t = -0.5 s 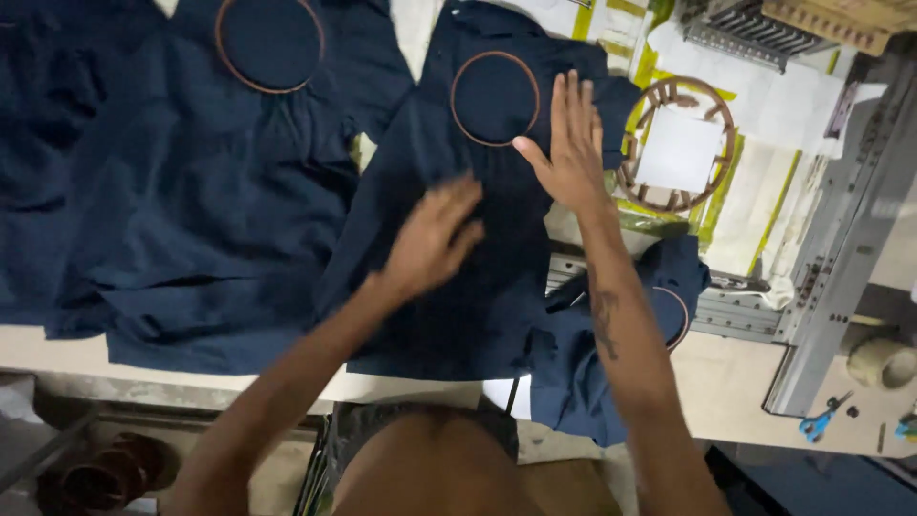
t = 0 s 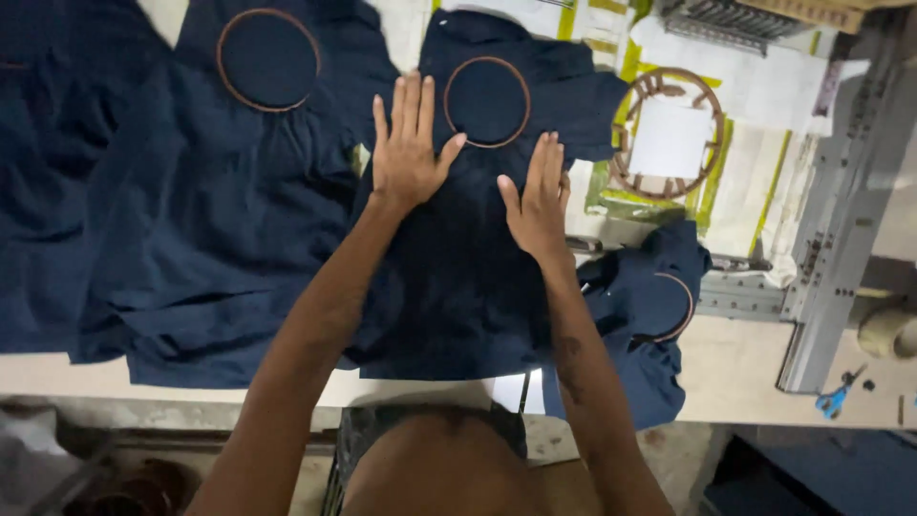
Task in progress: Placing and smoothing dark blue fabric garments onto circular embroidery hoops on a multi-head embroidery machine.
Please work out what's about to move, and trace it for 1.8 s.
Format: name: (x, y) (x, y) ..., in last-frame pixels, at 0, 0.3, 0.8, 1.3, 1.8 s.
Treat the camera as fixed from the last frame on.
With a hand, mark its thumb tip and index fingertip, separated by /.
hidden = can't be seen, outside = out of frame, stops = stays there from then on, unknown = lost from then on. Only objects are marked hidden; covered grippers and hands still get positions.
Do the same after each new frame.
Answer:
left hand: (465, 135)/(431, 81) (515, 235)/(516, 185) (508, 239)/(504, 186) (554, 152)/(566, 111) (554, 215)/(563, 165)
right hand: (504, 177)/(545, 139) (535, 118)/(572, 74) (576, 89)/(597, 54) (596, 108)/(590, 113) (541, 77)/(555, 33)

